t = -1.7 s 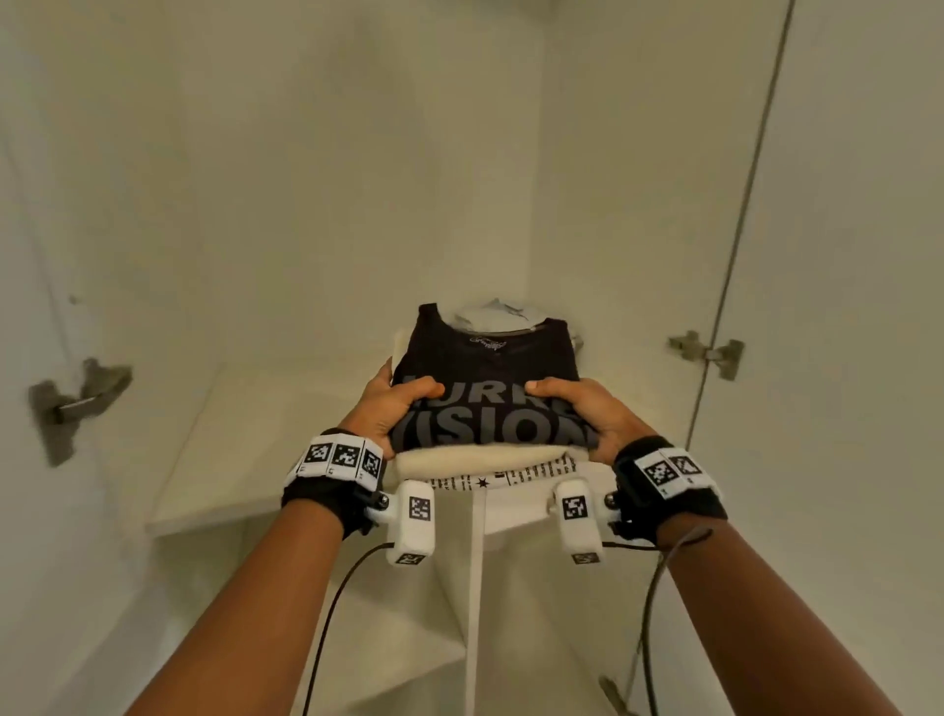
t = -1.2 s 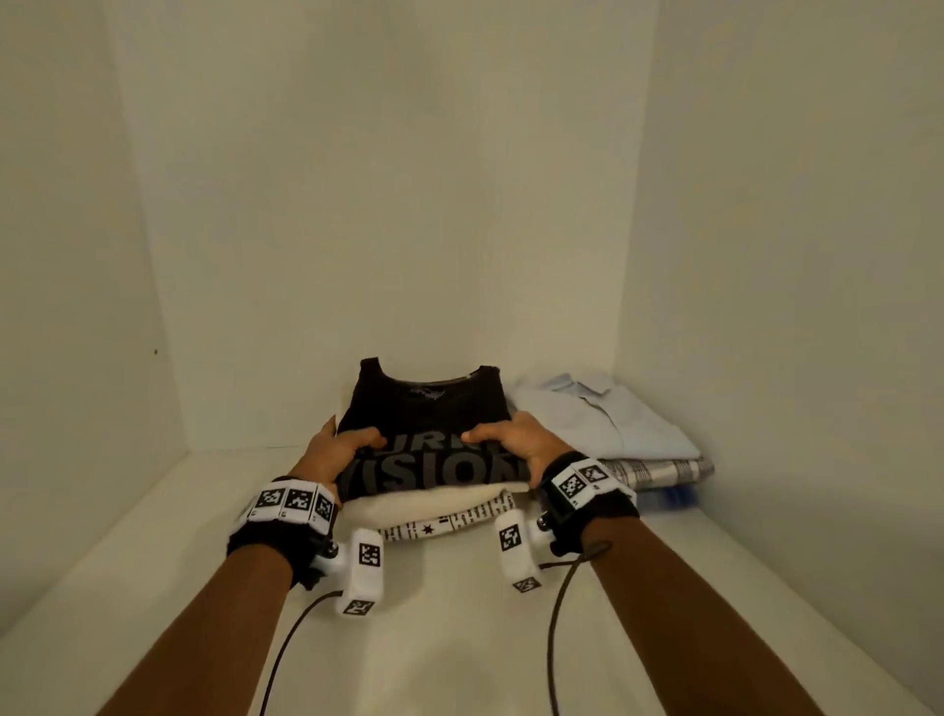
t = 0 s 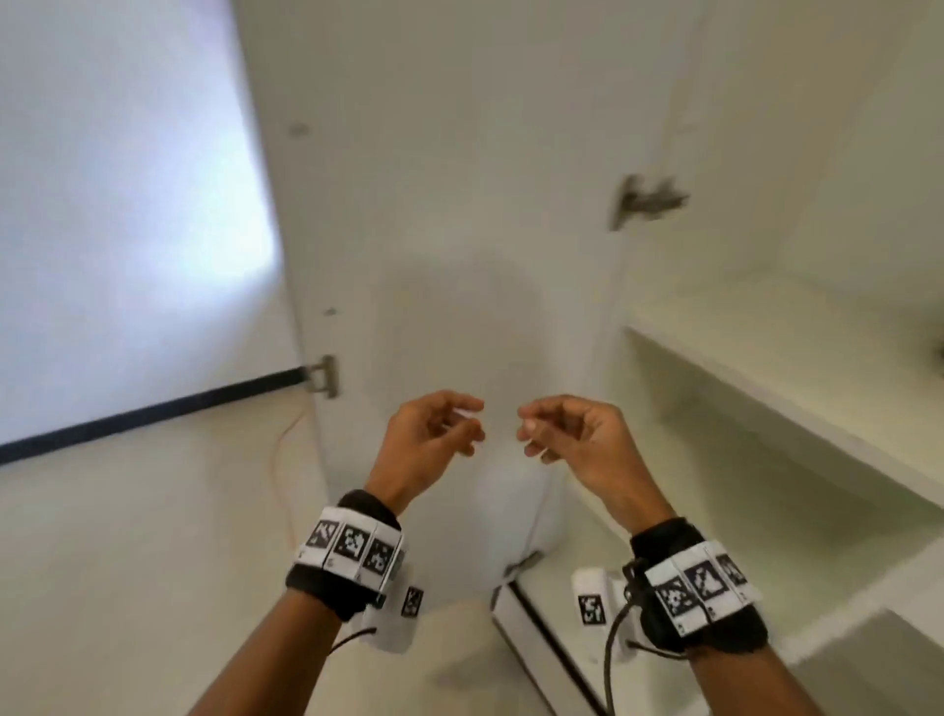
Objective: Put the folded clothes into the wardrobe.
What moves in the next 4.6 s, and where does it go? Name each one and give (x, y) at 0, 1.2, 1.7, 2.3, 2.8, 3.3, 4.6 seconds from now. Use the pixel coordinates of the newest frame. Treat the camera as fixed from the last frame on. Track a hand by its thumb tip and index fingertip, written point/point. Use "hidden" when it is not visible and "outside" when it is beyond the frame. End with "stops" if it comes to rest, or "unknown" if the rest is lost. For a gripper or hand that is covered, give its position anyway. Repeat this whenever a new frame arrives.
left hand: (470, 431)/(481, 416) outside unknown
right hand: (528, 427)/(523, 418) outside outside unknown

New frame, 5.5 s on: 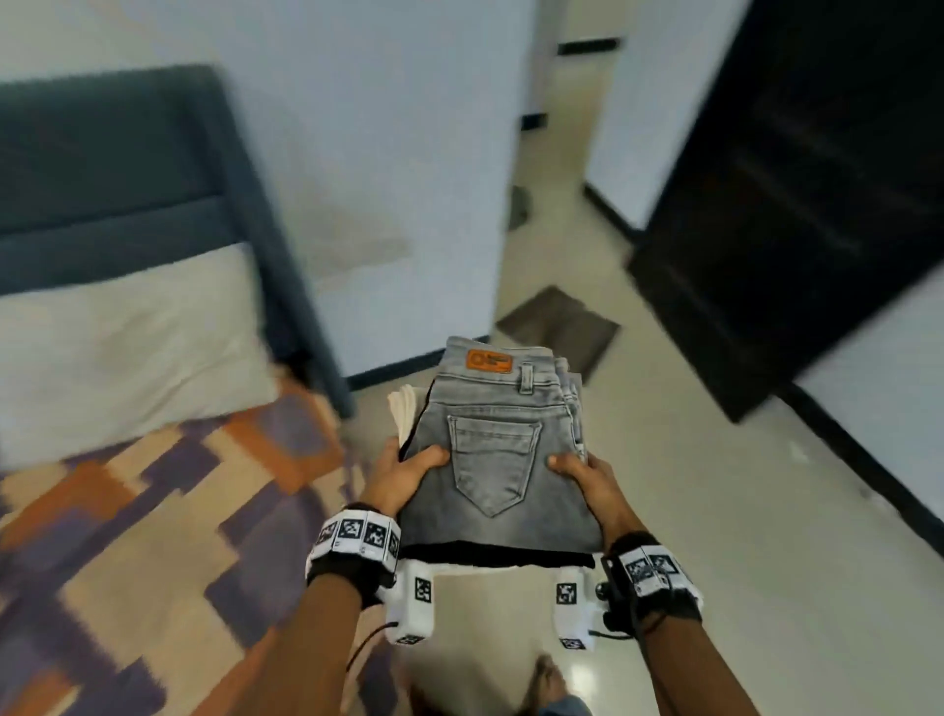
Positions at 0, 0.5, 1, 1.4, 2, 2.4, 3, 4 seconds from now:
folded clothes stack with grey jeans: (494, 458) outside hidden hidden hidden hidden hidden hidden
left hand: (451, 452)/(430, 437) outside unknown
right hand: (545, 465)/(545, 457) outside unknown

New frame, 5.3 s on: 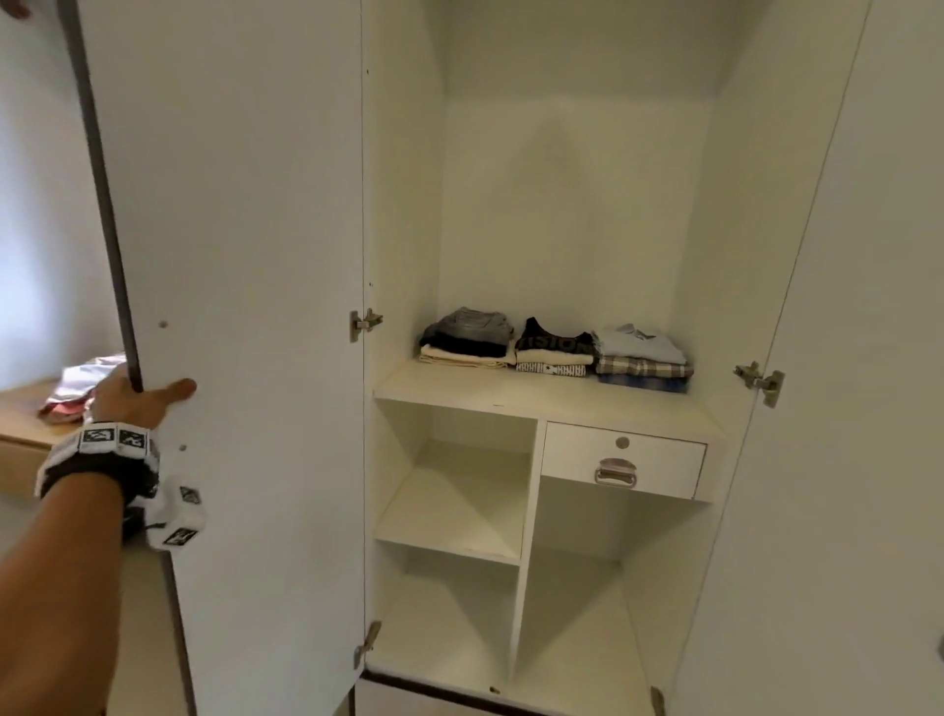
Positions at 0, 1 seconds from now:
white wardrobe door with paper notice: (855, 384) (701, 297)

